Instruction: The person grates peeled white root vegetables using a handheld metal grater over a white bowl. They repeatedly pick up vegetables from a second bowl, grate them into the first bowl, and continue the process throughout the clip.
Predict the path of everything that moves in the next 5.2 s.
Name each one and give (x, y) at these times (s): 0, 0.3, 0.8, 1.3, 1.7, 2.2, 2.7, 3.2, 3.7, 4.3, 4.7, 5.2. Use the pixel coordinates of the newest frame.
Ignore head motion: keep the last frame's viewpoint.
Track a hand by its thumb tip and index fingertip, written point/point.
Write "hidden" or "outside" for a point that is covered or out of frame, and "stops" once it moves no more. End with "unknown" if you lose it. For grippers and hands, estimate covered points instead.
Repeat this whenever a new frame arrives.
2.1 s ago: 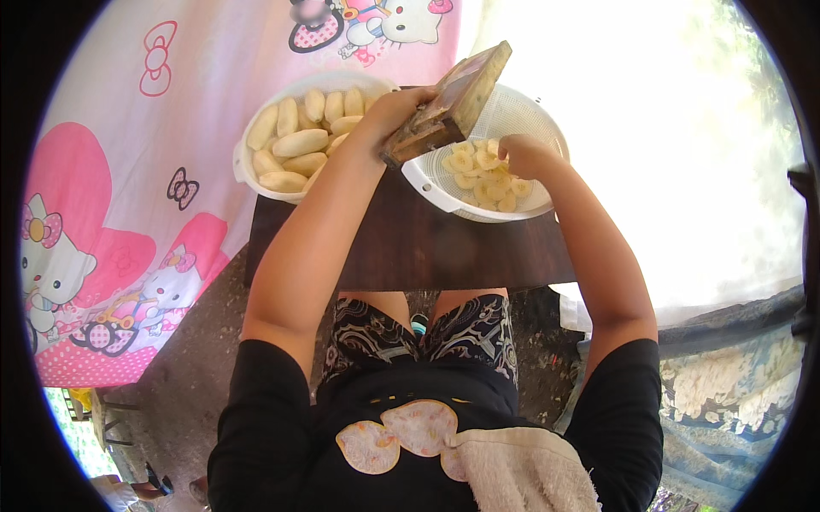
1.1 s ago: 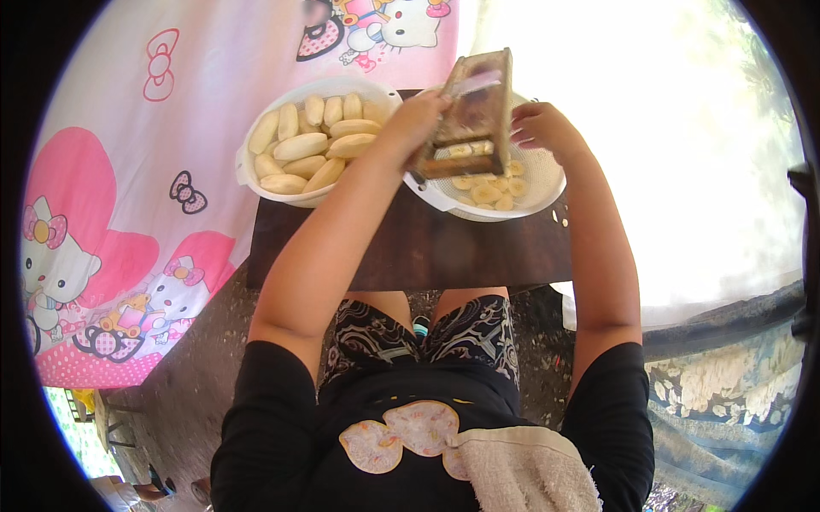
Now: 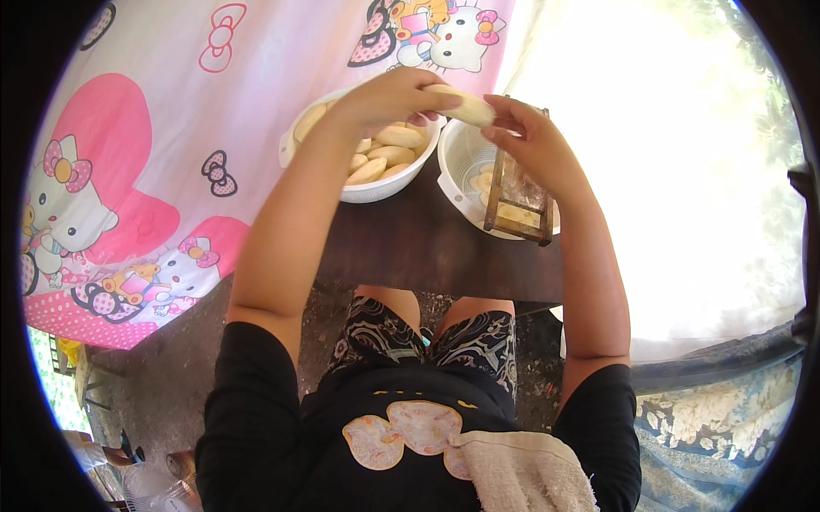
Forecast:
wooden slicer with metal blade: (523, 173) (523, 173) (533, 174) (535, 175) (537, 176) (540, 176) (543, 174) stops
peeled banana: (459, 105) (551, 139) (561, 164) (563, 154) (568, 120) (574, 118) (580, 120) (586, 125) (579, 126) (567, 161) (580, 124) (579, 122)
left hand: (460, 104)/(449, 108) (562, 143)/(534, 122) (522, 159)/(503, 138) (525, 160)/(509, 138) (527, 161)/(512, 139) (531, 159)/(516, 138) (535, 155)/(519, 134) stops
right hand: (486, 134)/(488, 101) (536, 142)/(548, 106) (550, 177)/(570, 144) (556, 167)/(575, 136) (558, 134)/(574, 111) (565, 134)/(579, 109) (571, 138)/(589, 110) (573, 138)/(588, 113) (569, 139)/(584, 110) (561, 172)/(577, 139) (571, 134)/(586, 109) (570, 131)/(583, 106)

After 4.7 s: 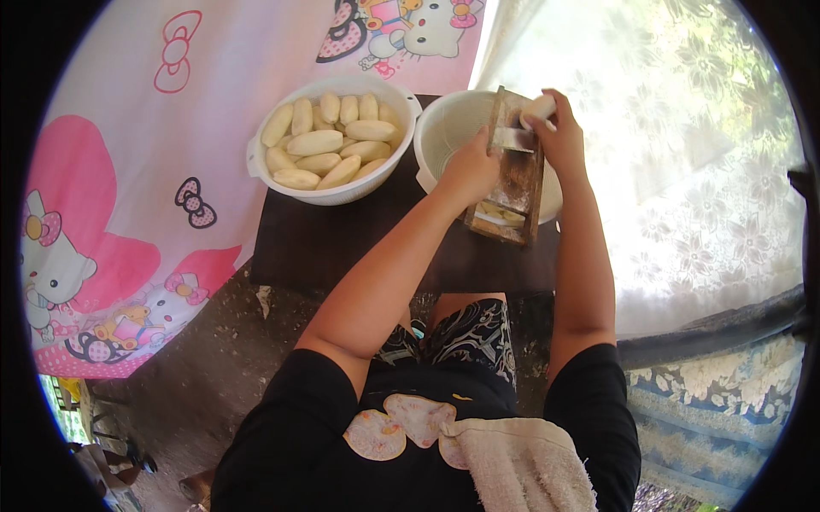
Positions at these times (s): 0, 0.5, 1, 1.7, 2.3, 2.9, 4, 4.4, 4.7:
peeled banana: (538, 110) (537, 108) (539, 108) (533, 162) (528, 176) (525, 172) (518, 140) (523, 175) (529, 116)
right hand: (531, 120)/(544, 94) (529, 118)/(541, 92) (531, 120)/(545, 94) (528, 169)/(541, 136) (523, 183)/(536, 146) (522, 176)/(533, 144) (513, 152)/(524, 123) (518, 180)/(527, 149) (523, 126)/(535, 105)

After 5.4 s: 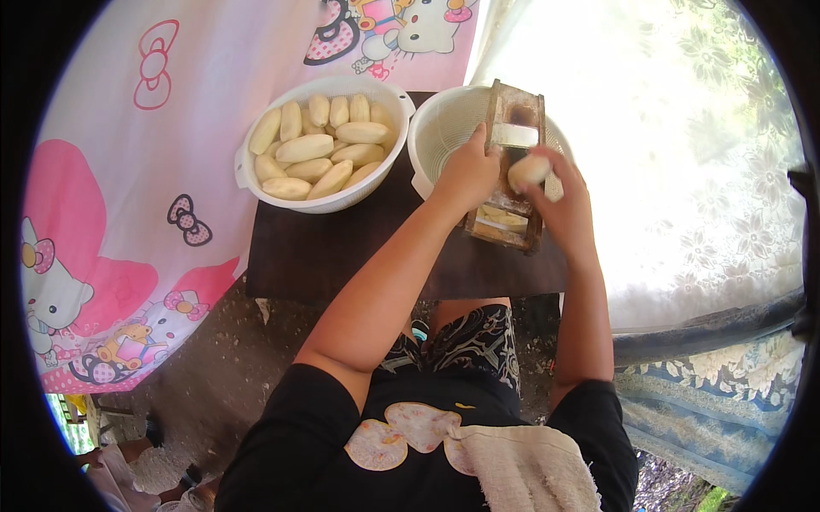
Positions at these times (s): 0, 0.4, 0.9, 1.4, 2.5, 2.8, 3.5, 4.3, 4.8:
wooden slicer with metal blade: (510, 165) (506, 166) (501, 167) (497, 167) (493, 169) (488, 169) (489, 167) (482, 168) (479, 166)
peeled banana: (528, 172) (529, 123) (526, 118) (517, 121) (511, 153) (514, 114) (510, 135) (506, 117) (499, 119)
right hand: (524, 176)/(535, 143) (524, 135)/(533, 109) (519, 129)/(528, 103) (515, 130)/(524, 108) (512, 162)/(518, 134) (508, 125)/(515, 107) (507, 145)/(513, 124) (500, 133)/(508, 111) (495, 131)/(500, 112)

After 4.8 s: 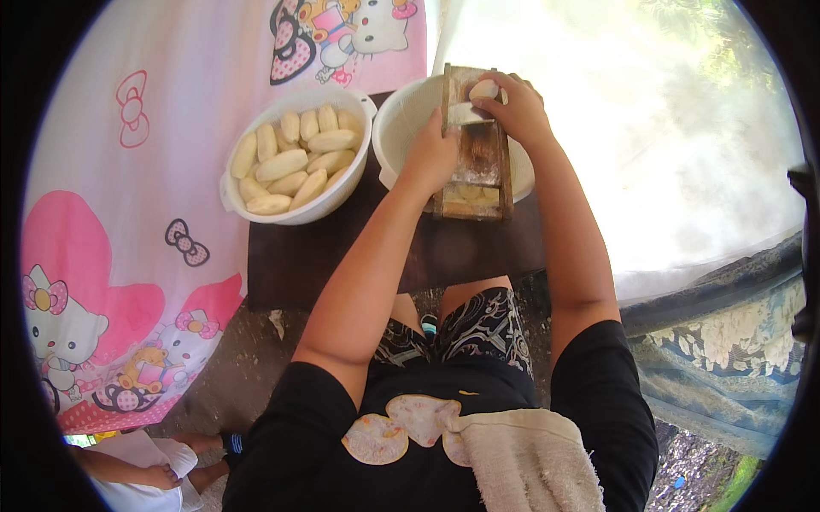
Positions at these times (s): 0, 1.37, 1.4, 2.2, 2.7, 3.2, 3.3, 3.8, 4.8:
peeled banana: (484, 92) (488, 146) (485, 135) (486, 101) (483, 96) (481, 94) (482, 109) (476, 98) (479, 98)
right hand: (482, 106)/(485, 85) (487, 149)/(488, 123) (484, 139)/(486, 114) (480, 106)/(487, 90) (475, 105)/(484, 86) (477, 100)/(482, 87) (478, 116)/(482, 99) (470, 106)/(474, 92) (474, 104)/(478, 93)

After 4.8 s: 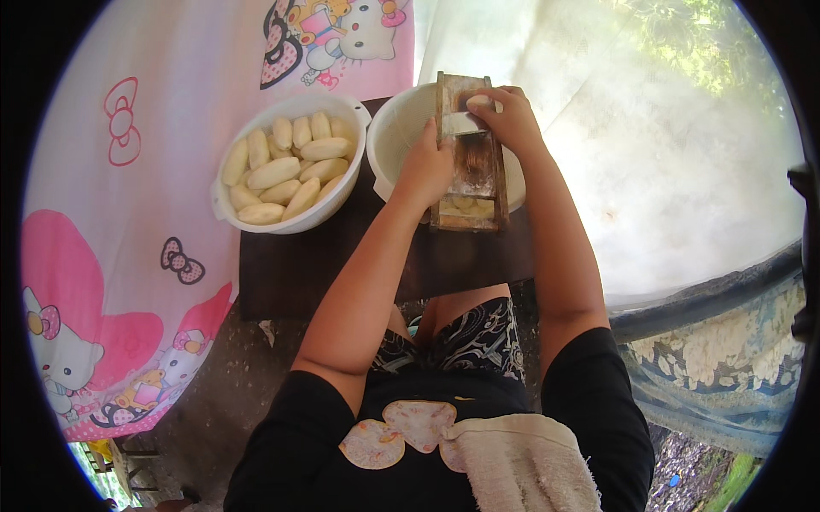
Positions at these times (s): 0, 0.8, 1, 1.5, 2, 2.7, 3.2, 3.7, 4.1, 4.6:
peeled banana: (479, 104) (472, 110) (474, 144) (480, 127) (480, 115) (475, 105) (478, 133) (469, 120) (469, 103) (471, 115)
right hand: (474, 110)/(478, 98) (473, 115)/(473, 99) (474, 149)/(476, 131) (475, 132)/(481, 118) (474, 118)/(479, 106) (472, 106)/(471, 98) (475, 137)/(476, 124) (464, 126)/(468, 115) (462, 105)/(467, 97) (466, 117)/(472, 108)

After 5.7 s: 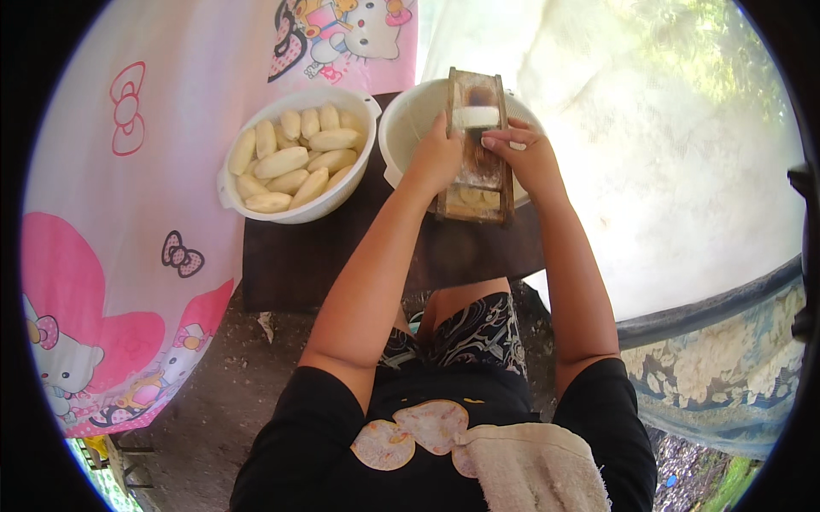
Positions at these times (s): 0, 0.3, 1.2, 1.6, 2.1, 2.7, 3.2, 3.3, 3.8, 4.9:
peeled banana: (493, 141) (492, 112) (492, 117) hidden hidden hidden hidden hidden hidden hidden
peeled banana: (333, 140) (333, 140) (333, 140) (333, 140) (333, 140) (333, 140) (335, 133) (334, 125) (510, 97) (510, 131)
left hand: (458, 130)/(438, 112) (457, 128)/(439, 109) (457, 130)/(439, 114) (461, 130)/(441, 112) (460, 130)/(439, 110) (460, 125)/(435, 105) (337, 139)/(347, 121) (342, 122)/(347, 106) (483, 96)/(462, 68) (474, 138)/(453, 114)
right hand: (485, 138)/(488, 133) (482, 105)/(482, 105) (488, 113)/(489, 107) (489, 117)/(494, 115) (497, 114)/(501, 113) (538, 97)/(536, 96) (555, 176)/(553, 175) (563, 150)/(562, 150) (495, 105)/(514, 58) (499, 139)/(519, 104)

